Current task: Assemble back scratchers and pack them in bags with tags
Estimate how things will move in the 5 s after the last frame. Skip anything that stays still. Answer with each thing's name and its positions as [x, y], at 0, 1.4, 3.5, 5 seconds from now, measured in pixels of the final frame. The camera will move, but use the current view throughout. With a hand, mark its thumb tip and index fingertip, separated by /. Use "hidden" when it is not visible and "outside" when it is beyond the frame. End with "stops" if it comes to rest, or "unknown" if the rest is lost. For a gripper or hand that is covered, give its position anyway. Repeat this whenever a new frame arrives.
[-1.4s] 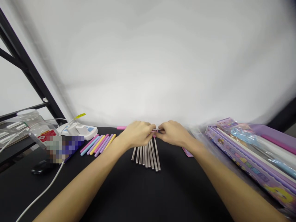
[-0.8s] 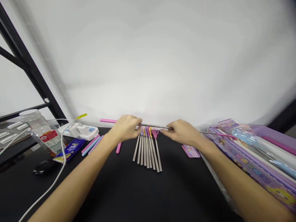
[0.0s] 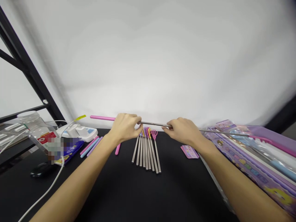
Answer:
pink telescopic back scratcher: [170, 126] [151, 129] [163, 138] [176, 143]
left hand: [141, 125]/[137, 127] [145, 128]/[144, 127] [162, 140]/[160, 142] [153, 129]/[151, 126]
right hand: [164, 126]/[172, 133] [163, 132]/[172, 135] [206, 144]/[207, 144] [184, 147]/[181, 145]

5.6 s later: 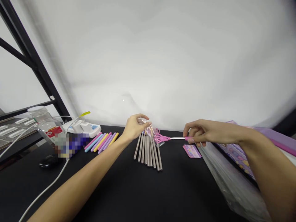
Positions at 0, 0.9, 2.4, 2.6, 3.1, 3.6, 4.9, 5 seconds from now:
pink telescopic back scratcher: [180, 138] [172, 130] [149, 119] [153, 122] [158, 134] [165, 157] [172, 184] [172, 185]
clear plastic bag: [142, 120] [149, 123] [150, 122] [153, 122] [157, 133] [168, 163] [174, 183] [174, 183]
left hand: [152, 123]/[149, 120] [159, 121]/[155, 118] [163, 125]/[157, 122] [168, 132]/[162, 128] [153, 114]/[148, 105] [157, 124]/[152, 111] [174, 151]/[170, 124] [174, 151]/[169, 121]
right hand: [187, 142]/[186, 141] [182, 138]/[182, 131] [173, 144]/[171, 143] [169, 137]/[172, 136] [175, 153]/[176, 152] [184, 154]/[181, 148] [180, 133]/[180, 130] [176, 131]/[177, 129]

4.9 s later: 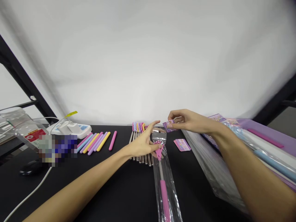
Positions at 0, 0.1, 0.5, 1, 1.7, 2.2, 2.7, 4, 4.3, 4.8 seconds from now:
pink telescopic back scratcher: [162, 179] [162, 179] [160, 181] [156, 184] [158, 186] [159, 183] [163, 179] [237, 141] stops
clear plastic bag: [164, 178] [164, 178] [162, 179] [158, 186] [162, 189] [162, 185] [161, 181] [232, 138] stops
pink and purple paper tag: [168, 126] [165, 127] [162, 127] [163, 127] [160, 129] [159, 130] [159, 127] [221, 119] stops
left hand: [164, 146]/[160, 120] [164, 146]/[159, 118] [164, 147]/[153, 114] [164, 145]/[156, 113] [164, 143]/[157, 114] [164, 142]/[157, 115] [167, 139]/[163, 141] [238, 152]/[238, 150] [197, 137]/[197, 138] [130, 134]/[132, 134]
right hand: [169, 128]/[170, 126] [165, 127]/[167, 125] [161, 127]/[162, 123] [162, 130]/[157, 124] [162, 128]/[163, 129] [162, 128]/[162, 126] [159, 128]/[163, 120] [253, 145]/[265, 143] [209, 121]/[213, 122] [154, 136]/[153, 133]

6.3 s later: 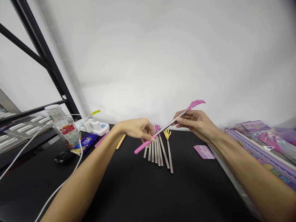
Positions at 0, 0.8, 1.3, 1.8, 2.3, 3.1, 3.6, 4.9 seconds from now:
pink-clawed metal scratcher rod: [175, 120] [176, 126] [181, 129] [184, 126] [210, 117] [196, 126] [194, 127] [199, 126]
pink handle grip: [144, 145] [143, 128] [151, 126] [155, 127] [201, 144] [189, 144] [188, 145] [193, 143]
left hand: [158, 142]/[154, 142] [155, 129]/[148, 134] [162, 128]/[158, 134] [159, 130]/[160, 128] [167, 135]/[165, 138] [165, 133]/[161, 137] [165, 131]/[162, 136] [162, 131]/[160, 136]
right hand: [177, 119]/[175, 118] [185, 127]/[185, 130] [185, 132]/[191, 139] [188, 127]/[189, 131] [206, 91]/[212, 106] [184, 106]/[203, 120] [182, 110]/[200, 122] [180, 111]/[205, 117]

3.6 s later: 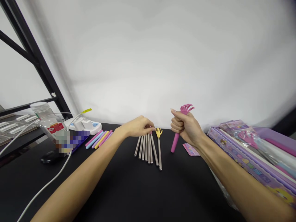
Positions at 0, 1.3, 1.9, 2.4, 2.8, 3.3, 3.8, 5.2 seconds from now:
pink-clawed metal scratcher rod: [180, 126] [184, 125] [183, 125] [179, 115] [162, 127] [163, 128] [159, 121] [164, 124]
pink handle grip: [175, 142] [179, 141] [179, 140] [162, 125] [146, 126] [130, 123] [105, 112] [120, 120]
left hand: [155, 130]/[152, 135] [152, 130]/[151, 134] [157, 131]/[155, 136] [170, 125]/[170, 129] [158, 128]/[158, 131] [144, 127]/[142, 127] [143, 123]/[139, 121] [149, 123]/[147, 125]
right hand: [171, 109]/[186, 121] [168, 110]/[191, 116] [170, 113]/[187, 119] [188, 95]/[185, 105] [165, 131]/[164, 131] [180, 133]/[185, 139] [175, 128]/[185, 132] [174, 126]/[180, 129]

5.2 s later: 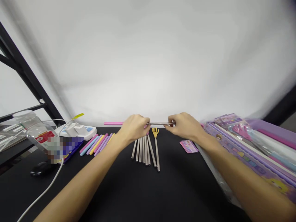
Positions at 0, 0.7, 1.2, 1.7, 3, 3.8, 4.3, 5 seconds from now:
pink-clawed metal scratcher rod: [160, 124] [165, 126] [164, 124] [154, 122] [138, 117] [152, 122] [159, 123] [162, 128]
pink handle grip: [114, 123] [152, 126] [141, 123] [113, 118] [63, 111] [100, 122] [123, 125] [147, 127]
left hand: [145, 124]/[143, 126] [155, 127]/[149, 133] [144, 125]/[140, 126] [138, 122]/[140, 122] [130, 116]/[130, 116] [137, 122]/[138, 121] [152, 126]/[148, 127] [152, 129]/[149, 131]
right hand: [170, 125]/[176, 128] [164, 128]/[169, 132] [169, 126]/[179, 131] [166, 126]/[176, 132] [179, 123]/[188, 127] [178, 123]/[182, 125] [171, 124]/[173, 126] [162, 128]/[171, 134]

